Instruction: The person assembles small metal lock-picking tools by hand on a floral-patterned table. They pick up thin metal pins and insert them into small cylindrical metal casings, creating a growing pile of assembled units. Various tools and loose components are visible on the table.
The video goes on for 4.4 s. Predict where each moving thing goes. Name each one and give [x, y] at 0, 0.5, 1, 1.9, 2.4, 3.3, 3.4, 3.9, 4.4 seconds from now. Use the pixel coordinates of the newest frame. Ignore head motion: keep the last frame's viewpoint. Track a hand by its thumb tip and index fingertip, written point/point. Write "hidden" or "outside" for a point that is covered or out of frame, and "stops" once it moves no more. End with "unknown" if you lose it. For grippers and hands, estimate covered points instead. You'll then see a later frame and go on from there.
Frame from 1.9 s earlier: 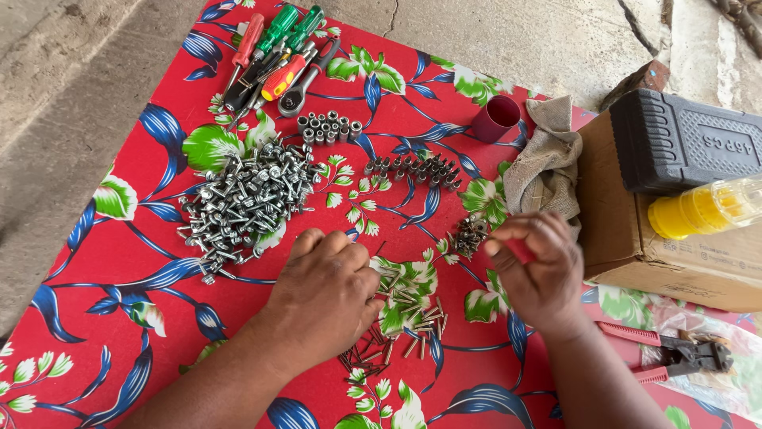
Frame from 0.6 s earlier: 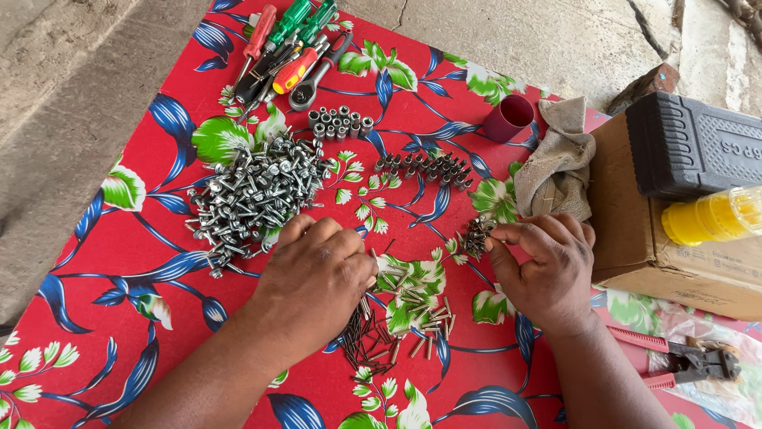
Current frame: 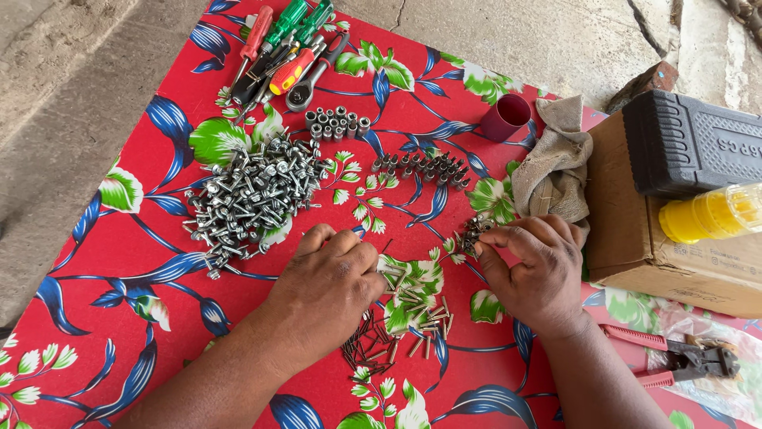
small cylindrical metal casing: hidden [413, 323] [410, 309] [388, 275] [389, 273] hidden hidden hidden hidden
thin metal pin: hidden hidden hidden hidden hidden hidden [519, 218] [522, 221] [507, 227]
left hand: [369, 289]/[370, 292] [408, 323]/[407, 312] [414, 319]/[404, 317] [394, 284]/[386, 270] [392, 283]/[386, 269] [362, 247]/[367, 233] [362, 247]/[367, 233] [363, 249]/[370, 235] [349, 253]/[370, 236]
right hand: [479, 248]/[488, 241] [419, 335]/[437, 310] [416, 326]/[426, 308] [495, 233]/[497, 229] [496, 236]/[498, 233] [552, 205]/[546, 202] [532, 223]/[532, 221] [537, 223]/[528, 220] [514, 230]/[517, 224]

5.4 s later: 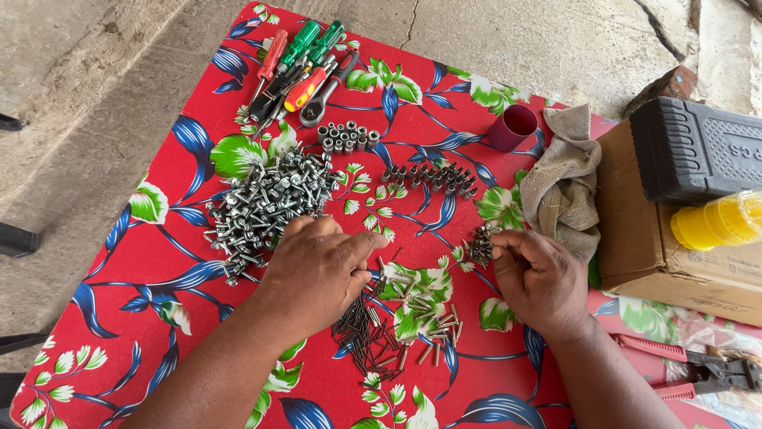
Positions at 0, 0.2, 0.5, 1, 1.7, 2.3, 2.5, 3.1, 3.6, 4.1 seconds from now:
thin metal pin: [492, 245] [488, 249] [488, 253] [430, 320] hidden hidden hidden hidden hidden hidden
left hand: [366, 278]/[380, 241] [365, 277]/[378, 240] [380, 271]/[383, 250] [429, 326]/[414, 310] [394, 279]/[391, 252] [395, 282]/[395, 253] [396, 281]/[394, 252] [384, 278]/[397, 258] [372, 256]/[385, 227] [372, 272]/[380, 213]
right hand: [496, 248]/[498, 239] [492, 251]/[494, 243] [490, 258]/[493, 247] [415, 336]/[438, 321] [516, 234]/[522, 228] [501, 250]/[507, 242] [503, 248]/[509, 238] [510, 240]/[516, 235] [472, 266]/[481, 256] [474, 265]/[481, 254]

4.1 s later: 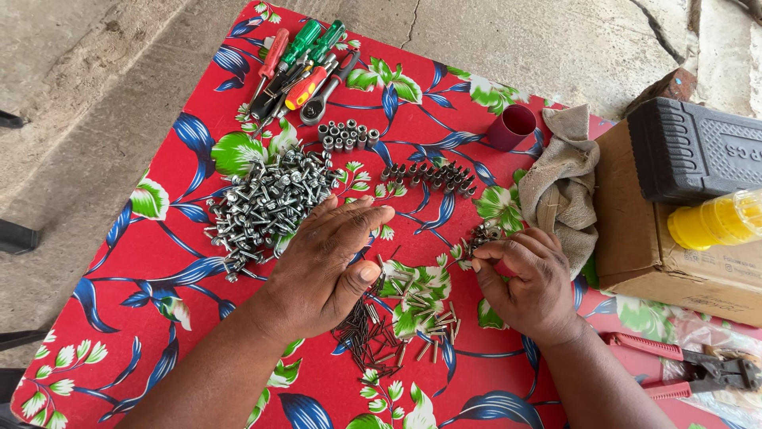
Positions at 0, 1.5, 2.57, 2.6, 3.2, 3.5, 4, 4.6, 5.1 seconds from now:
pile of small metal casings: [430, 325] [430, 325] [430, 325] [430, 325] [446, 341] [448, 341] [448, 333] stops
pile of thin dark pins: [364, 335] [364, 335] [364, 335] [364, 335] [378, 352] [385, 361] [397, 376] [412, 350] [412, 350]
left hand: [375, 269]/[383, 211] [368, 268]/[404, 221] [391, 317]/[433, 258] [393, 319]/[432, 259] [447, 423]/[454, 305] [448, 427]/[458, 309] [410, 360]/[404, 244] [393, 376]/[392, 266] [378, 280]/[394, 245]
right hand: [476, 264]/[483, 252] [472, 266]/[480, 257] [470, 265]/[478, 258] [470, 265]/[478, 258] [472, 266]/[479, 259] [471, 267]/[479, 260] [468, 264]/[475, 257] [441, 261]/[442, 254] [444, 265]/[445, 257]

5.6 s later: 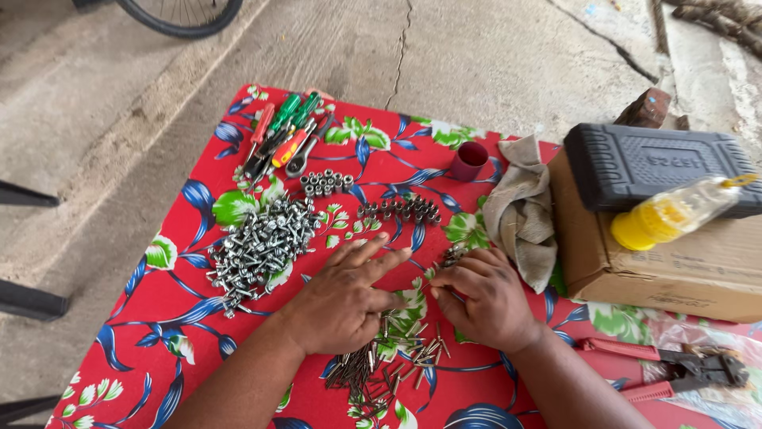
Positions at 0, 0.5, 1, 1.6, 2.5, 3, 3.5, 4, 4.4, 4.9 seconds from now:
left hand: [370, 314]/[404, 307] [346, 288]/[375, 266] [363, 314]/[390, 302] [354, 333]/[368, 333] [370, 336]/[396, 321] [352, 300]/[370, 274] [378, 348]/[406, 332] [389, 306]/[391, 304] [385, 301]/[378, 305] [360, 289]/[369, 274]

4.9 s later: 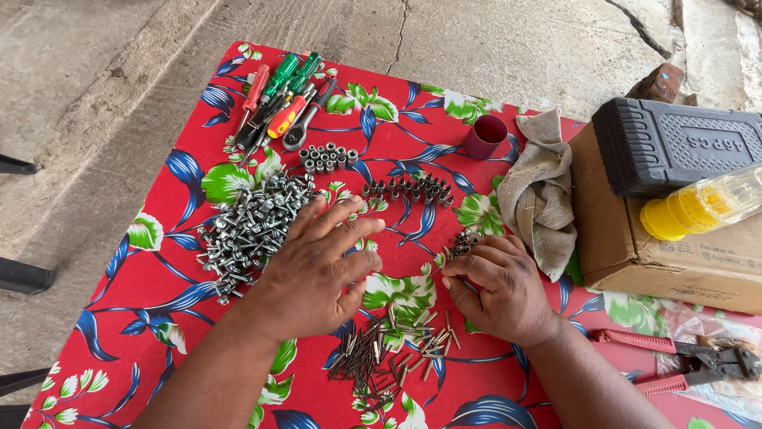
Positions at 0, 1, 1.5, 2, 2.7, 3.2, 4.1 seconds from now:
left hand: [361, 281]/[370, 266] [362, 274]/[365, 257] [361, 273]/[369, 253] [376, 346]/[371, 325] [355, 307]/[346, 310] [386, 322]/[379, 319] [348, 274]/[335, 267]
right hand: [450, 279]/[450, 272] [449, 280]/[450, 275] [449, 281]/[450, 274] [449, 281]/[450, 275] [449, 283]/[449, 275] [402, 349]/[411, 318] [420, 306]/[422, 292]

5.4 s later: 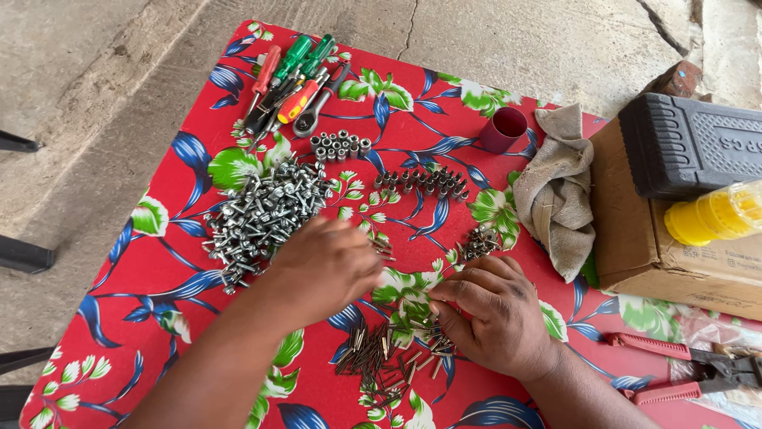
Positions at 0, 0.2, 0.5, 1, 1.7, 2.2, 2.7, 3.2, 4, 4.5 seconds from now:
left hand: [380, 283]/[365, 272] [350, 346]/[354, 313] [359, 355]/[358, 326] [355, 355]/[351, 323] [354, 354]/[357, 321] [351, 350]/[353, 327] [364, 328]/[353, 332] [351, 336]/[348, 329] [355, 265]/[353, 259] [379, 260]/[380, 258]

